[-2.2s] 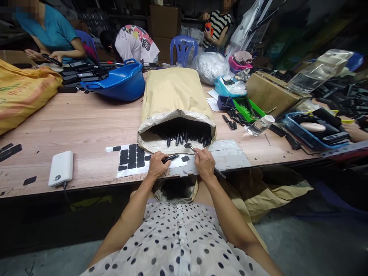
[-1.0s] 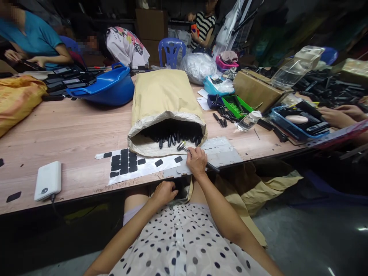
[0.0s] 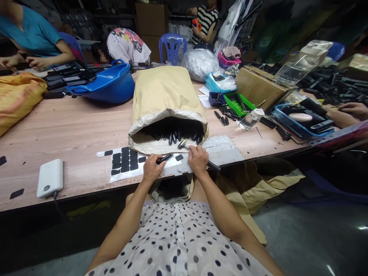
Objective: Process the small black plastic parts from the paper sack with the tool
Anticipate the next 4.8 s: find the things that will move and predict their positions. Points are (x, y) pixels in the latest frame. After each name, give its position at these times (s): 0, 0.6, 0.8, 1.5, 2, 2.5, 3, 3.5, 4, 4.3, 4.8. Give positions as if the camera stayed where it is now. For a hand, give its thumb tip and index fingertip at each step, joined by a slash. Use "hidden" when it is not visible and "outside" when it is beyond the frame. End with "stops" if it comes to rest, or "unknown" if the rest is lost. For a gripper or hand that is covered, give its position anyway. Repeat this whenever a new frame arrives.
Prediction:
small hammer with yellow-tipped head: (198, 156) (186, 168) (184, 170) (195, 159) (200, 154) (199, 155) (197, 151) (197, 151) (197, 151) (197, 151) (199, 154)
left hand: (163, 161)/(163, 159) (164, 162)/(164, 160) (164, 161)/(164, 160) (164, 162)/(164, 160) (166, 163)/(165, 162) (173, 191)/(174, 189) (172, 195)/(175, 190) (172, 198)/(177, 194) (172, 197)/(178, 195) (175, 194)/(181, 194) (159, 138)/(155, 134)
right hand: (190, 151)/(188, 147) (179, 160)/(173, 156) (175, 163)/(169, 159) (189, 154)/(184, 150) (193, 149)/(190, 146) (191, 149)/(189, 146) (204, 123)/(209, 112) (170, 113)/(174, 111) unknown

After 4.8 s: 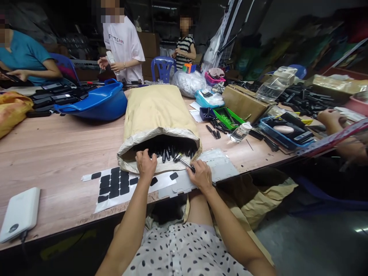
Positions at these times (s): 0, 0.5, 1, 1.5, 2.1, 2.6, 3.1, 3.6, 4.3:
small hammer with yellow-tipped head: (194, 170) (195, 170) (196, 172) (193, 174) (182, 180) (183, 179) (193, 171) stops
small black plastic part: hidden hidden (146, 155) (161, 171) (162, 172) (162, 171) (162, 173) (165, 179) (180, 197)
left hand: (152, 154)/(149, 150) (150, 154)/(149, 155) (150, 156)/(146, 156) (160, 174)/(161, 171) (162, 174)/(163, 171) (162, 174)/(163, 172) (163, 176)/(162, 173) (166, 183)/(166, 181) (177, 200)/(176, 202)
right hand: (189, 167)/(189, 166) (190, 167)/(190, 168) (194, 170)/(194, 170) (189, 174)/(186, 171) (182, 181)/(173, 171) (182, 180)/(174, 170) (191, 170)/(186, 164) (190, 166)/(186, 163) (188, 166)/(185, 163)

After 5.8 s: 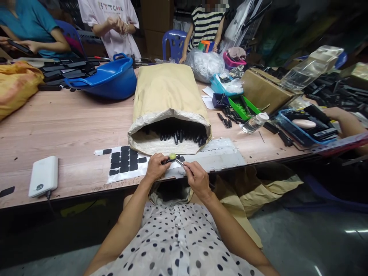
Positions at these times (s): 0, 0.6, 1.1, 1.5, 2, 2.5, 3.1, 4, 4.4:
small hammer with yellow-tipped head: (190, 170) (195, 166) (201, 155) (199, 156) (206, 151) (224, 149) hidden hidden hidden
tan paper sack of black parts: (169, 107) (169, 107) (169, 107) (169, 107) (169, 107) (173, 102) (167, 108) (167, 117) (167, 111)
small black plastic part: (169, 160) (169, 160) (171, 162) (172, 193) hidden hidden hidden hidden hidden
left hand: (169, 162)/(170, 161) (168, 163)/(169, 161) (169, 166)/(169, 165) (168, 195)/(170, 194) (172, 137)/(169, 125) (158, 82)/(160, 79) (165, 133)/(168, 131) (175, 142)/(179, 138) (178, 143)/(181, 142)
right hand: (185, 166)/(180, 164) (190, 161)/(185, 159) (194, 151)/(192, 150) (194, 151)/(191, 150) (205, 148)/(203, 146) (220, 141)/(219, 139) (176, 85)/(182, 83) (178, 78)/(176, 77) (173, 75)/(177, 79)

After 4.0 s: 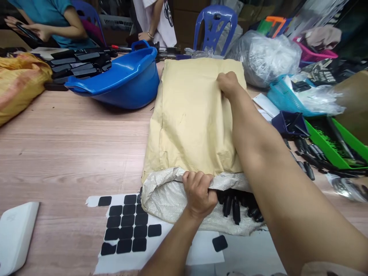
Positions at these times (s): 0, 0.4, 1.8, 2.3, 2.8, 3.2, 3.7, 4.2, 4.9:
tan paper sack of black parts: (197, 140) (201, 137) (195, 148) (198, 141) (204, 127) (202, 139) (203, 134) (204, 129) (206, 131)
left hand: (205, 185)/(214, 182) (208, 183)/(214, 184) (218, 200)/(216, 199) (218, 198)/(217, 196) (217, 200)/(219, 198) (216, 195)/(215, 195) (208, 186)/(209, 188) (204, 171)/(203, 175) (196, 188)/(194, 189)
right hand: (218, 77)/(218, 77) (220, 78)/(230, 86) unknown

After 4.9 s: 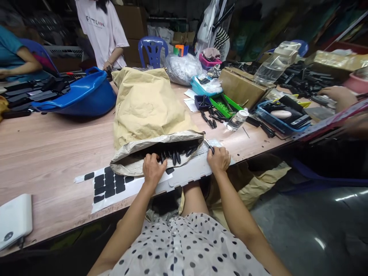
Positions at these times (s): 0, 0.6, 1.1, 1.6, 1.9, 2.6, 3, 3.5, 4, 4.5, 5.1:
small hammer with yellow-tipped head: (214, 152) (221, 154) (193, 189) (179, 190) (175, 190) (188, 176) (196, 168) (196, 168) (195, 168) (196, 168) (182, 181)
small black plastic part: (161, 158) (156, 160) (162, 172) (160, 175) (160, 176) (163, 174) (162, 174) (173, 207) hidden hidden hidden
small black plastic part: hidden hidden (154, 163) (154, 163) (154, 163) (154, 163) (154, 163) (154, 163) (154, 163) (158, 170) (159, 172)
left hand: (162, 160)/(160, 160) (153, 165)/(154, 163) (159, 177)/(160, 173) (161, 178)/(162, 174) (161, 178)/(162, 175) (160, 178)/(160, 175) (162, 177)/(160, 175) (172, 207)/(173, 205) (163, 176)/(164, 172) (160, 171)/(159, 168) (164, 172)/(162, 170)
right hand: (211, 150)/(212, 149) (219, 154)/(216, 156) (188, 189)/(183, 184) (175, 190)/(169, 179) (171, 189)/(163, 178) (185, 176)/(179, 167) (192, 165)/(188, 160) (190, 166)/(188, 159) (190, 166)/(187, 160) (189, 165)/(187, 160) (178, 180)/(170, 171)

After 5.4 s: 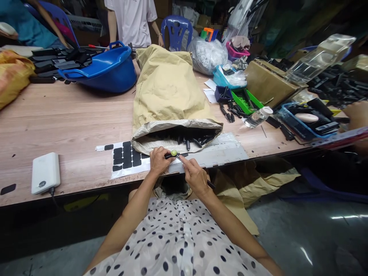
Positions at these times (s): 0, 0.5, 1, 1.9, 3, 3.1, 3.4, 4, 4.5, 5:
small hammer with yellow-tipped head: (191, 169) (195, 165) (200, 158) (199, 158) (200, 158) (200, 159) (195, 165) (191, 170) (203, 159) (222, 148)
left hand: (174, 157)/(172, 156) (173, 157)/(172, 155) (173, 158)/(171, 157) (180, 169)/(181, 169) (169, 160)/(171, 157) stops
right hand: (186, 164)/(179, 156) (191, 162)/(185, 153) (194, 155)/(189, 149) (192, 155)/(189, 150) (193, 154)/(190, 150) (194, 154)/(191, 151) (191, 162)/(186, 154) (187, 165)/(178, 156) (198, 156)/(194, 148) (219, 147)/(218, 141)

